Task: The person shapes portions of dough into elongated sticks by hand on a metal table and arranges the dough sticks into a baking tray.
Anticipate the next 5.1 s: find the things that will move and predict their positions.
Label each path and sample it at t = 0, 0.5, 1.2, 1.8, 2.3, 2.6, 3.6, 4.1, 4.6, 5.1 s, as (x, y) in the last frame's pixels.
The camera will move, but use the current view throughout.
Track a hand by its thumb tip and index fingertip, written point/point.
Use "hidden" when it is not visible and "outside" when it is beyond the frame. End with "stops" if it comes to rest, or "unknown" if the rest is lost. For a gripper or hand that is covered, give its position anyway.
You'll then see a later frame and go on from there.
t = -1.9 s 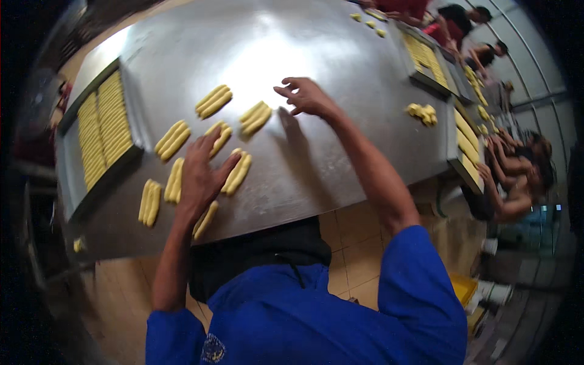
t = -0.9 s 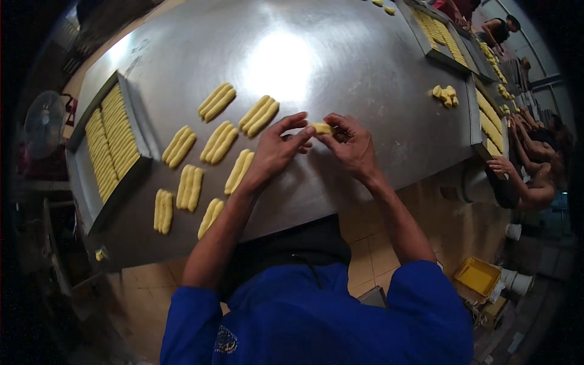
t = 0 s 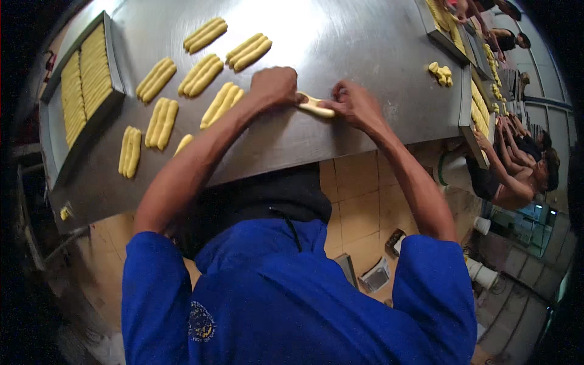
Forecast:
yellow dough piece: hidden hidden hidden hidden hidden hidden (310, 57) (334, 74) (326, 86) (325, 85)
left hand: (304, 102)/(287, 93) (309, 102)/(291, 92) (316, 109)/(287, 87) (318, 99)/(289, 87) (315, 96)/(286, 88) (313, 74)/(286, 89) (298, 52)/(302, 52) (331, 57)/(327, 58) (314, 78)/(298, 71) (320, 79)/(298, 70)
right hand: (321, 105)/(339, 97) (328, 105)/(342, 106) (326, 107)/(340, 104) (328, 101)/(342, 101) (327, 94)/(338, 97) (408, 71)/(410, 75) (315, 63)/(317, 52) (344, 69)/(334, 69) (338, 85)/(353, 84) (331, 85)/(344, 83)

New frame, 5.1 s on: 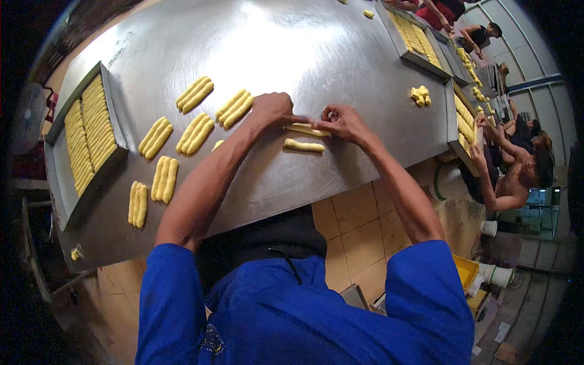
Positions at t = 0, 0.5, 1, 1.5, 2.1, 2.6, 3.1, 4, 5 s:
yellow dough piece: (308, 129) (306, 125) (306, 122) (306, 122) (306, 122) (306, 122) (306, 122) (306, 122) (299, 144)
left hand: (303, 123)/(282, 116) (306, 123)/(277, 116) (301, 118)/(277, 114) (298, 139)/(270, 132) (286, 136)/(281, 131) (289, 141)/(276, 143) (287, 143)/(264, 142) (288, 123)/(293, 111) (290, 172)/(278, 132)
right hand: (313, 127)/(326, 122) (316, 117)/(328, 117) (311, 118)/(326, 120) (311, 142)/(328, 145) (316, 142)/(322, 139) (312, 147)/(313, 144) (316, 140)/(325, 143) (320, 123)/(319, 117) (407, 85)/(429, 89)

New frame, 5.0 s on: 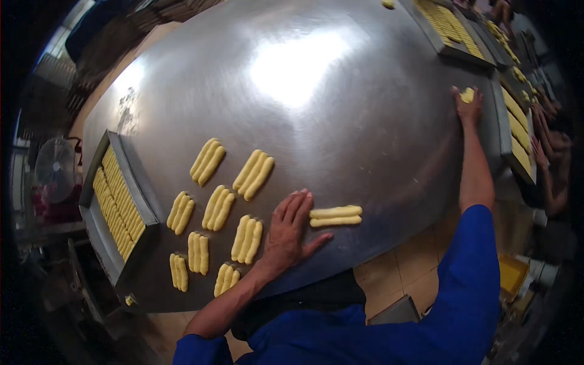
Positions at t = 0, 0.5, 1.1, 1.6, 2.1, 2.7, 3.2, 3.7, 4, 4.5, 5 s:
yellow dough piece: hidden hidden (326, 110) (324, 235) (396, 242) (322, 280) (335, 192) (337, 192) (334, 191) (335, 188) (336, 184)
yellow dough piece: hidden hidden (325, 87) (322, 167) (333, 72) (345, 77) stops
yellow dough clump: (467, 95) (350, 61) (312, 81) stops
left hand: (327, 234)/(309, 194) (327, 226)/(311, 189) (318, 213)/(309, 189) (335, 202)/(333, 170) (344, 156)/(332, 121) (321, 213)/(328, 203) (327, 169)/(305, 163) (337, 168)/(309, 156) (336, 166)/(302, 157) (338, 162)/(301, 152) (336, 160)/(301, 156)
right hand: (453, 88)/(477, 88) (344, 71)/(344, 51) (316, 98)/(334, 104) (336, 189)/(338, 177) (400, 183)/(405, 165) (338, 209)/(333, 195) (351, 166)/(367, 153) (351, 164)/(366, 155) (351, 159)/(368, 151) (347, 158)/(363, 152) (343, 157)/(363, 151)

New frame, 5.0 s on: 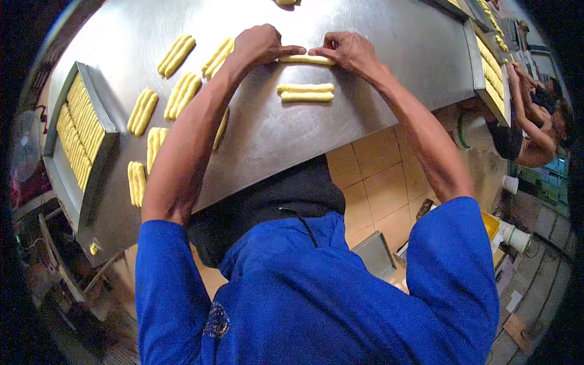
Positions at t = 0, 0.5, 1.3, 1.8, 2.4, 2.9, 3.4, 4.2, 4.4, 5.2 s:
yellow dough piece: (307, 97) (307, 97) (307, 97) (308, 99) (327, 74) (250, 141) stops
yellow dough piece: (306, 88) (306, 88) (306, 88) (306, 91) (321, 68) (242, 136) stops
yellow dough piece: (307, 59) (312, 60) (308, 58) (305, 82) (325, 58) (235, 135) stops
yellow dough piece: hidden hidden hidden hidden hidden hidden (290, 53) (302, 103) (313, 93) (316, 87)
left hand: (305, 55)/(269, 56) (296, 63)/(282, 47) (285, 58)/(291, 42) (291, 95)/(291, 77) (281, 107)/(264, 68) (191, 164)/(175, 144) (242, 126)/(237, 111) (309, 98)/(308, 101) (308, 89)/(296, 83) (310, 82)/(282, 77)
right hand: (312, 53)/(331, 52) (331, 55)/(334, 47) (330, 58)/(329, 49) (328, 96)/(326, 78) (328, 63)/(326, 55) (288, 12)/(291, 1) (293, 54)/(299, 47) (318, 101)/(314, 98) (313, 88)/(317, 83) (322, 82)/(338, 75)

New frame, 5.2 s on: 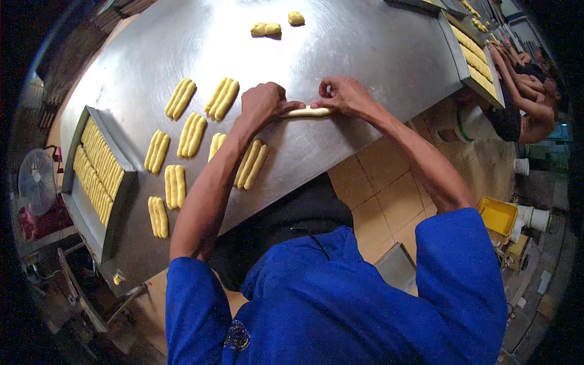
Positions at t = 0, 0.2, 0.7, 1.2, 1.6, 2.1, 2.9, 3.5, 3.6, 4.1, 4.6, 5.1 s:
yellow dough piece: (273, 29) (273, 29) (273, 29) (273, 29) (275, 31) (306, 61) (306, 80) (309, 88) (308, 87) stops
left hand: (303, 108)/(279, 107) (300, 106)/(273, 104) (297, 105)/(275, 103) (297, 97)/(274, 106) (260, 48)/(266, 28) (300, 58)/(298, 57) (307, 79)/(299, 80) (298, 87)/(279, 86) (300, 83)/(281, 85) (307, 84)/(280, 84) (303, 79)/(276, 79) (299, 78)/(267, 82)
right hand: (314, 106)/(328, 97) (310, 109)/(327, 102) (312, 100)/(329, 99) (309, 71)/(317, 81) (269, 28)/(281, 31) (310, 64)/(312, 54) (308, 72)/(307, 69) (324, 83)/(333, 78) (321, 84)/(331, 78) (314, 81)/(328, 73) (311, 78)/(327, 76) (312, 76)/(329, 76)

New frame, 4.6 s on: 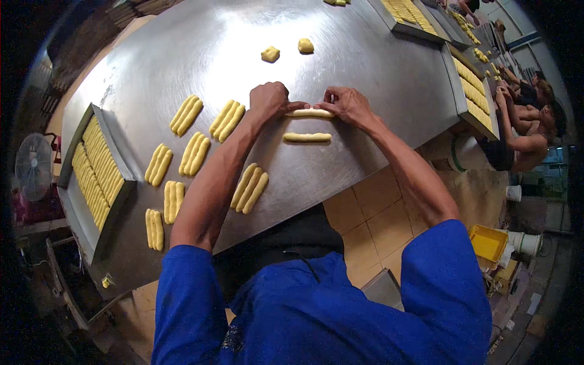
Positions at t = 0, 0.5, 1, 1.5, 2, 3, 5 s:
yellow dough piece: (306, 46) (306, 46) (306, 46) (306, 46) (306, 46) (275, 86) (311, 111)
yellow dough piece: (309, 113) (308, 112) (307, 111) (308, 109) (309, 126) stops
left hand: (306, 108)/(280, 105) (302, 107)/(271, 107) (298, 129)/(268, 129) (282, 118)/(283, 101) (285, 129)/(291, 119) (266, 89)/(265, 88) (308, 106)/(281, 106)
right hand: (314, 107)/(330, 105) (315, 105)/(332, 106) (316, 125)/(337, 128) (332, 111)/(337, 102) (329, 124)/(327, 121) (274, 92)/(278, 80) (316, 105)/(330, 102)

